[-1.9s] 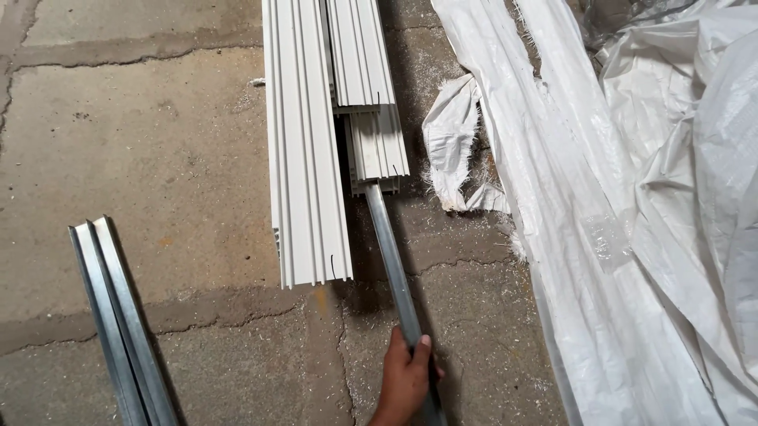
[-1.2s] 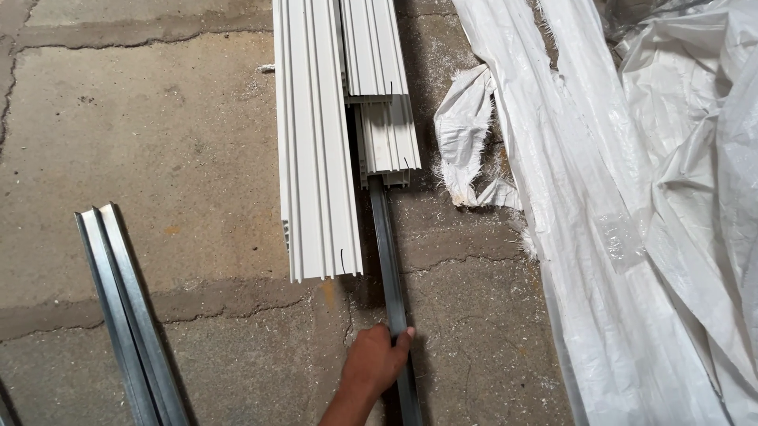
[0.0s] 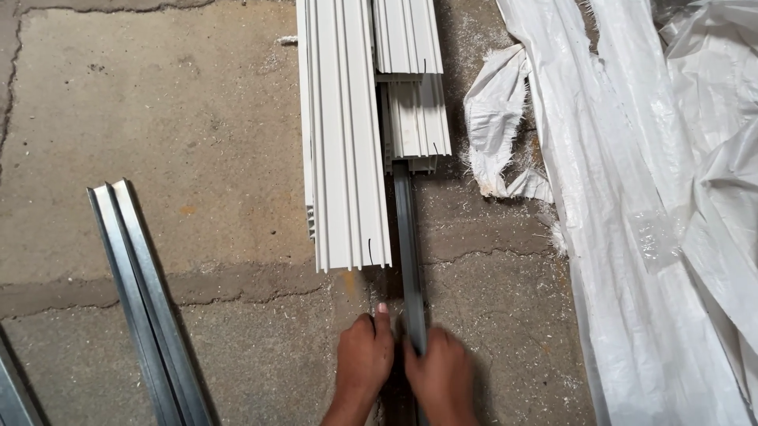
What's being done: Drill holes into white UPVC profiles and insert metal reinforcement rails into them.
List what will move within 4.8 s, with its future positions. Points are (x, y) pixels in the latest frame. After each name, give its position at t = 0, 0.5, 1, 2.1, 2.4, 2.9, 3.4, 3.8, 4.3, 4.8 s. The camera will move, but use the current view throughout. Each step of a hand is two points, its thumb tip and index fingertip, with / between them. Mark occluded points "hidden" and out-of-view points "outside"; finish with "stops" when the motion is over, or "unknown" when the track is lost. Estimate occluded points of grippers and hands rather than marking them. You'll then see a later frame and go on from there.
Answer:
galvanized metal rail: (411, 284) (419, 300) (423, 291) (411, 204) (407, 176) hidden hidden hidden hidden hidden
left hand: (379, 307)/(377, 334) (424, 381)/(408, 383) (426, 314)/(413, 320) (392, 324)/(382, 323) (395, 324)/(381, 320) (396, 328)/(380, 323) (393, 329)/(377, 321) (395, 328)/(380, 318) (411, 351)/(406, 344) unknown
right hand: (406, 344)/(426, 347) (423, 215)/(417, 230) (425, 416)/(449, 403) (426, 167)/(414, 190) (407, 198)/(417, 176) (409, 179)/(435, 175) (402, 169)/(434, 174) (406, 180)/(429, 175) (455, 356)/(457, 325) unknown

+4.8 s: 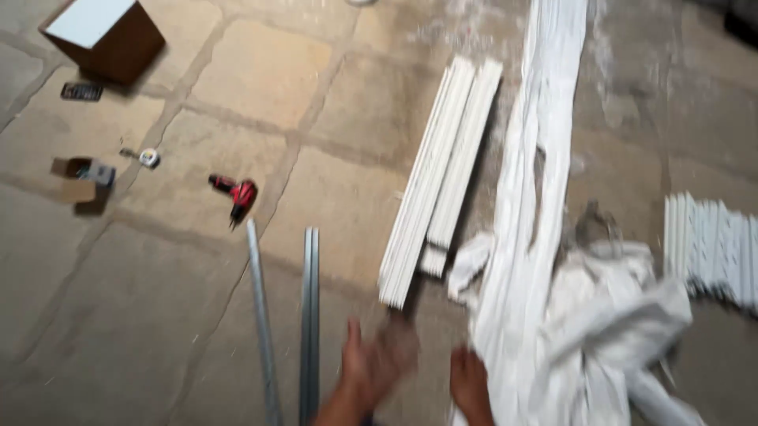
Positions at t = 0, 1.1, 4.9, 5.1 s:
left hand: (351, 323)/(405, 326) (46, 196)/(153, 239) (358, 89)/(380, 93) (409, 138)/(431, 139)
right hand: (452, 355)/(451, 357) (120, 245)/(180, 231) (320, 155)/(325, 165) (385, 204)/(401, 217)

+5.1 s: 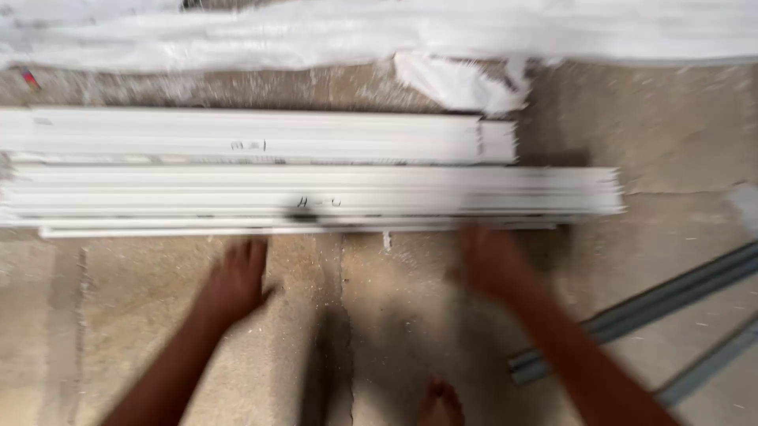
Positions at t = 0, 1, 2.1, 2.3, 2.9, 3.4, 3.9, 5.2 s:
white UPVC profile: (314, 192) (345, 285) (453, 252) stops
tape measure: hidden hidden outside outside hidden hidden outside (327, 282)
left hand: (277, 288)/(266, 235) (238, 301)/(236, 258) (414, 381)/(429, 381) (417, 380)/(435, 381) unknown
right hand: (465, 286)/(471, 241) (450, 304)/(463, 262) outside outside unknown

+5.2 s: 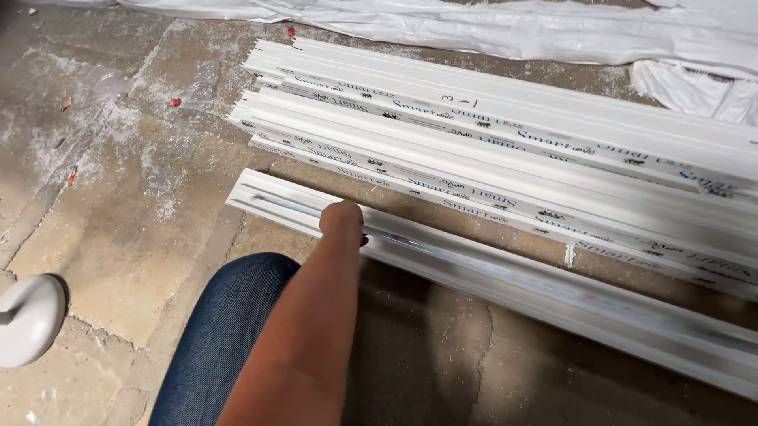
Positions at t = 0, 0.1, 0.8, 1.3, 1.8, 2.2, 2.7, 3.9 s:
white UPVC profile: (486, 282) (486, 282) (486, 282) (492, 284) (526, 290) (524, 300) (516, 299) (516, 279)
tape measure: (533, 282) (728, 330) (683, 319) outside outside outside outside outside
left hand: (354, 211)/(354, 218) (356, 218)/(357, 225) (375, 224)/(342, 213) (528, 307)/(520, 279) (537, 302)/(524, 284) (529, 300)/(517, 287) (526, 303)/(517, 289) (516, 292)/(505, 291)

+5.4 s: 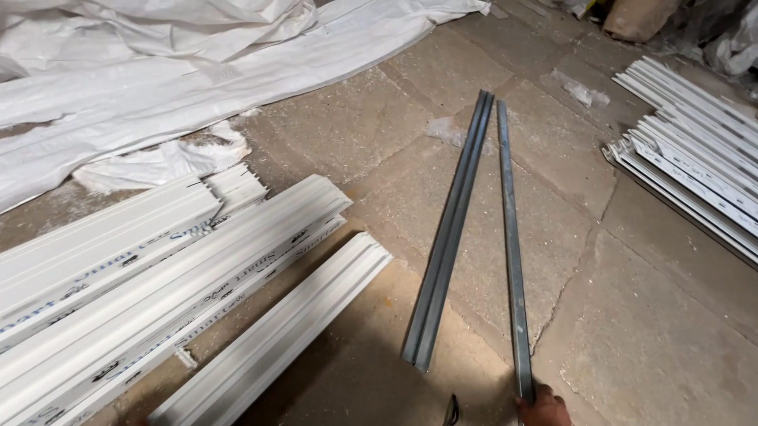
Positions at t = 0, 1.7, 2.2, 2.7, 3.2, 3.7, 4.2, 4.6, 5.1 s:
white UPVC profile: (267, 349) hidden outside outside outside outside outside outside outside
galvanized metal rail: (513, 237) (500, 248) (465, 207) (417, 193) (417, 217) (411, 206) (412, 212) (413, 232) (394, 246)
right hand: (518, 399)/(546, 386) (478, 343)/(481, 353) (413, 308)/(411, 311) (352, 282)/(357, 298) (348, 281)/(347, 295) (354, 297)/(359, 302) (360, 297)/(367, 251) (376, 289)/(367, 273) (353, 305)/(344, 287)

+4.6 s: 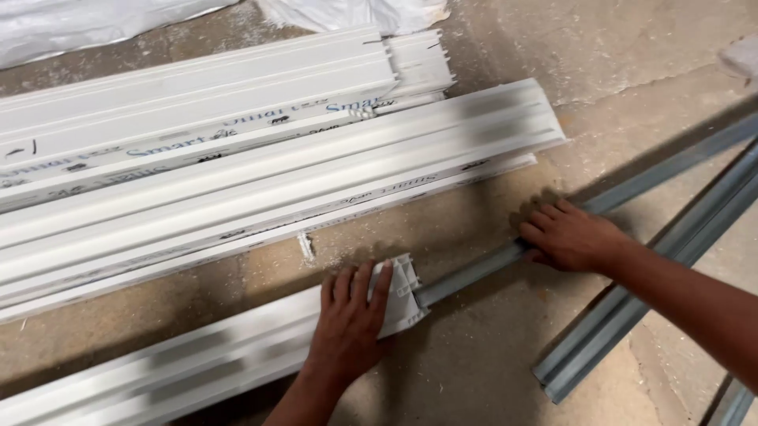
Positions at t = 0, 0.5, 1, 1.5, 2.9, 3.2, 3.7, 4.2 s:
white UPVC profile: (189, 373) (150, 376) (140, 375) (129, 377) (124, 378) (125, 379) (213, 336) (245, 310)
galvanized metal rail: (604, 201) (565, 209) (537, 229) (523, 232) (394, 288) (405, 283) (393, 286) (368, 293)
left hand: (393, 341)/(382, 261) (348, 340)/(336, 259) (349, 338)/(334, 260) (346, 335)/(322, 258) (349, 338)/(320, 258) (346, 340)/(319, 258) (344, 334)/(321, 253) (321, 301)/(312, 253)
right hand: (524, 257)/(521, 230) (488, 262)/(484, 234) (456, 277)/(464, 251) (568, 237)/(534, 204) (427, 285)/(409, 261) (436, 283)/(453, 250) (432, 281)/(434, 258) (367, 299)/(369, 282)

